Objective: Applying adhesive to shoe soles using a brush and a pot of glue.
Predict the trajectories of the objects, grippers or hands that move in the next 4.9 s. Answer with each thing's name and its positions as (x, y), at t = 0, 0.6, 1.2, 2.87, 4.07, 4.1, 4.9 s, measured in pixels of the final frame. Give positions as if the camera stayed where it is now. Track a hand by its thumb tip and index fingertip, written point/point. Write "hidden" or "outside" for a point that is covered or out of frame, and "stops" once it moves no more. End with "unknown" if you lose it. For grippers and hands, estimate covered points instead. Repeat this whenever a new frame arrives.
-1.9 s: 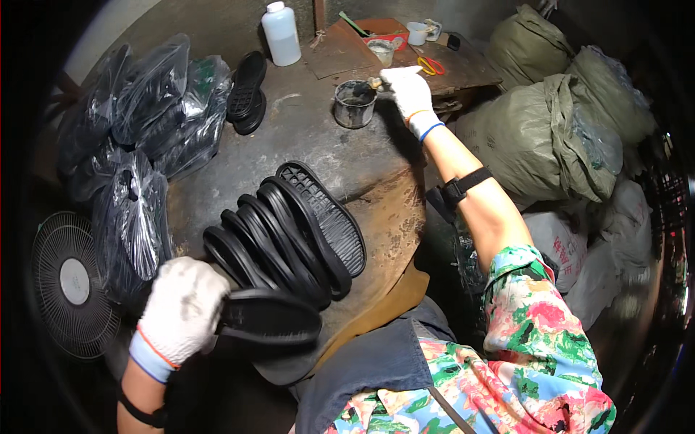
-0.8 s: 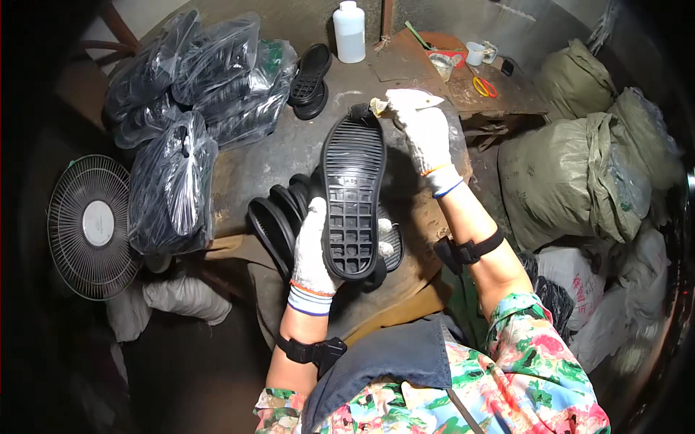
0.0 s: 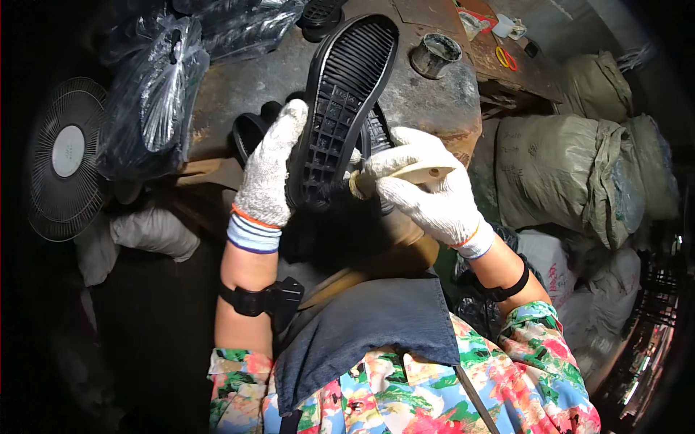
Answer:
wooden-handled glue brush: (391, 178) (425, 94) (406, 64) (349, 176) (325, 88) (356, 76) (448, 47)
black rubber shoe sole: (338, 114) (351, 147) (335, 149) (319, 124) hidden hidden hidden
black rubber shoe sole: (248, 139) (248, 139) (248, 139) (248, 139) (248, 139) (248, 139) (271, 175)
left hand: (293, 111)/(339, 115) (316, 151)/(343, 138) (285, 142)/(343, 137) (291, 146)/(311, 125) (187, 304)/(189, 292) (191, 277)/(190, 269) (258, 206)/(249, 192)
right hand: (380, 189)/(379, 173) (419, 97)/(420, 88) (395, 68)/(394, 62) (342, 185)/(338, 167) (387, 78)/(377, 65) (390, 83)/(381, 71) (440, 50)/(442, 45)

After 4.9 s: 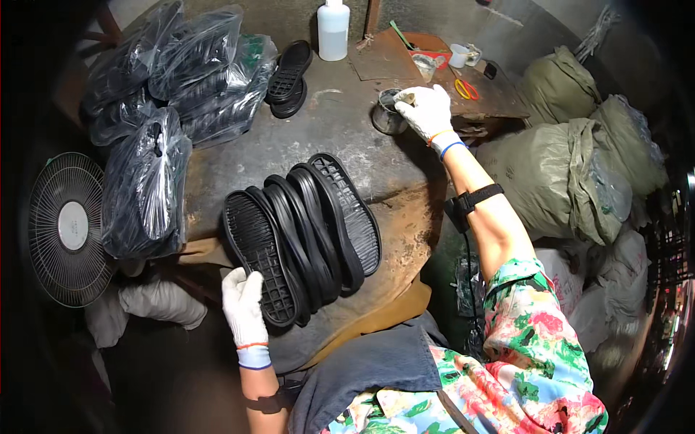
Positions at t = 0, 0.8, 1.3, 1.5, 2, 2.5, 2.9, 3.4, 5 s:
wooden-handled glue brush: (404, 100) (386, 101) (329, 169) (323, 234) (342, 233) (348, 176) (310, 149) (314, 193) (334, 203)
black rubber shoe sole: (260, 257) (279, 216) (310, 239) (297, 226) (281, 229) (304, 244) (299, 246) (290, 252) hidden
left hand: (255, 280)/(245, 268) (246, 214)/(299, 195) (275, 226)/(331, 222) (266, 218)/(304, 202) (264, 231)/(271, 207) (273, 238)/(318, 241) (267, 227)/(320, 218) (264, 236)/(314, 226) (292, 246)/(293, 232)
right hand: (397, 104)/(399, 99) (380, 111)/(377, 105) (329, 170)/(322, 161) (320, 244)/(314, 226) (335, 242)/(327, 229) (340, 180)/(336, 171) (301, 161)/(297, 152) (312, 207)/(304, 194) (325, 219)/(316, 206)

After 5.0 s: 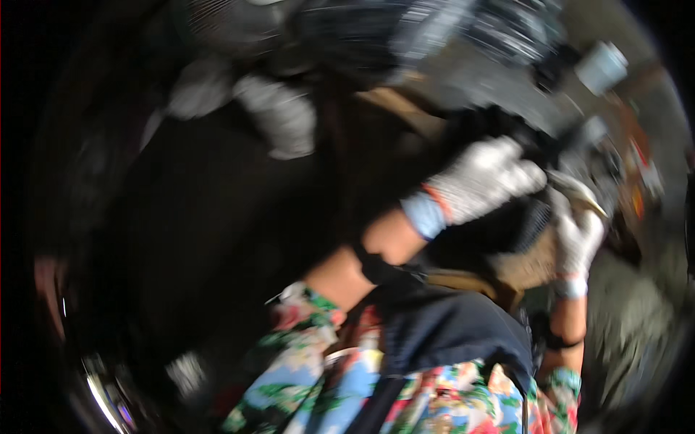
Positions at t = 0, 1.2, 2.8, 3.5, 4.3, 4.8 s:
wooden-handled glue brush: (570, 189) (627, 186) (642, 182) (571, 147) (561, 227) (603, 172)
black rubber shoe sole: hidden (458, 175) (521, 129) (516, 179) (523, 169) (523, 179)
left hand: (523, 183)/(531, 175) (445, 160)/(452, 145) (521, 171)/(531, 146) (490, 150)/(529, 185) (487, 154)/(494, 149) (493, 148)/(515, 184)
right hand: (553, 191)/(554, 177) (630, 197)/(629, 183) (581, 121)/(573, 95) (573, 149)/(571, 138) (551, 227)/(554, 212) (593, 170)/(594, 164)

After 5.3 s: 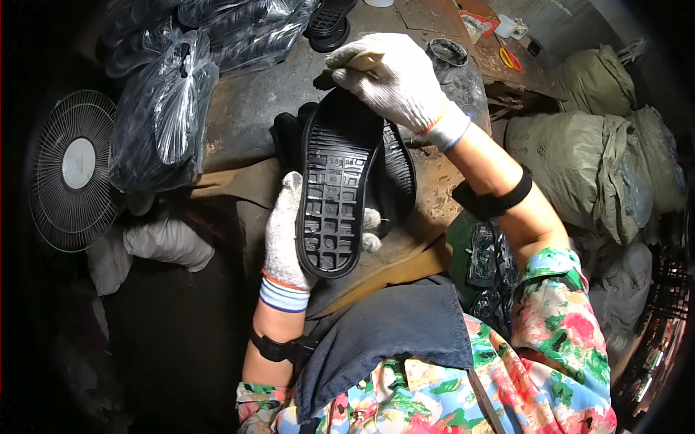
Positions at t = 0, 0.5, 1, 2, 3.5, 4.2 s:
wooden-handled glue brush: (350, 67) (347, 97) (340, 132) (349, 204) (308, 169) (300, 226)
black rubber shoe sole: (338, 182) (324, 177) (315, 175) (287, 135) (298, 179) (292, 163)
left hand: (282, 177)/(346, 171) (279, 175)/(337, 164) (280, 174)/(325, 157) (224, 179)/(293, 134) (258, 186)/(302, 168) (246, 190)/(280, 163)
right hand: (341, 76)/(339, 66) (339, 103)/(339, 90) (345, 134)/(337, 121) (342, 224)/(330, 208) (308, 185)/(293, 174) (308, 232)/(286, 224)

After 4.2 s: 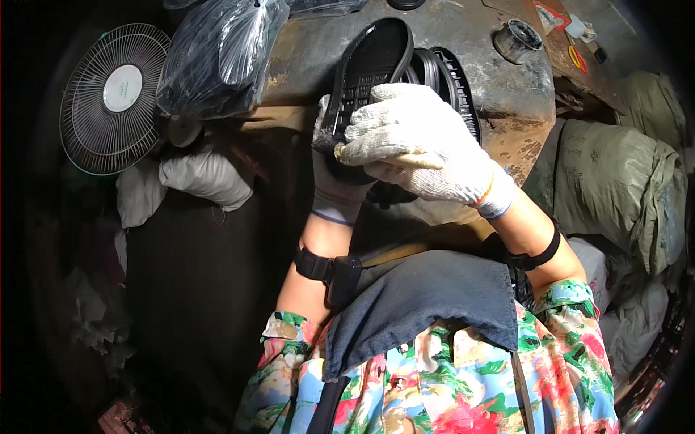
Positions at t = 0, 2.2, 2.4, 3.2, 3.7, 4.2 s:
wooden-handled glue brush: (371, 155) (466, 25) (534, 28) (559, 46) (500, 30) (464, 90)
black rubber shoe sole: hidden hidden (352, 133) (339, 59) (438, 95) (428, 104)
left hand: (310, 119)/(353, 97) (390, 134)/(378, 134) (366, 147)/(355, 134) (281, 75)/(376, 39) (391, 83)/(446, 95) (389, 91)/(448, 95)
right hand: (378, 165)/(358, 150) (512, 77)/(498, 45) (543, 41)/(537, 27) (569, 47)/(564, 41) (509, 32)/(500, 22) (461, 95)/(458, 79)

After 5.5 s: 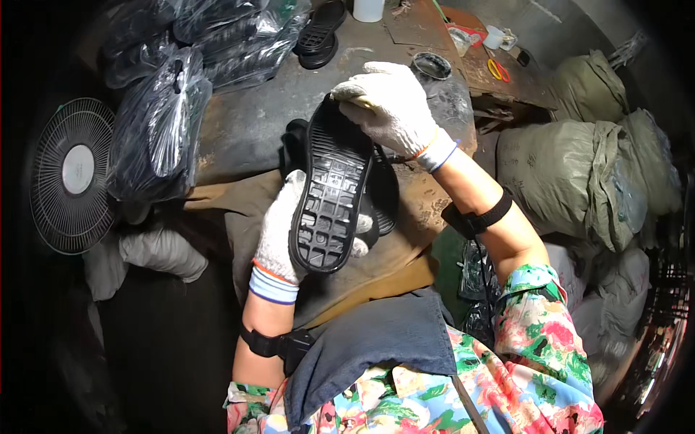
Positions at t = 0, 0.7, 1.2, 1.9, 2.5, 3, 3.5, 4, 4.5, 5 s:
wooden-handled glue brush: (352, 100) (349, 102) (307, 227) (317, 200) (334, 95) (343, 92) (456, 63) (457, 61) (467, 70) (413, 52)
black rubber shoe sole: (332, 182) (325, 184) (293, 163) (289, 138) (214, 315) hidden hidden hidden hidden hidden
black rubber shoe sole: (305, 199) (305, 199) (305, 199) (305, 199) (305, 199) (305, 199) (300, 201) (302, 221) (293, 194) (284, 148)
left hand: (291, 175)/(344, 175) (287, 179)/(340, 172) (257, 169)/(295, 148) (274, 172)/(287, 161) (207, 334)/(228, 314) (230, 254)/(226, 235) (286, 214)/(281, 205) (258, 174)/(247, 133) (283, 209)/(285, 193) (238, 164)/(312, 136)
right hand: (344, 107)/(337, 96) (350, 114)/(342, 106) (316, 240)/(296, 231) (312, 216)/(308, 202) (332, 106)/(323, 92) (391, 98)/(392, 79) (449, 61)/(449, 55) (457, 61)/(452, 53) (477, 65)/(470, 60) (407, 70)/(405, 58)

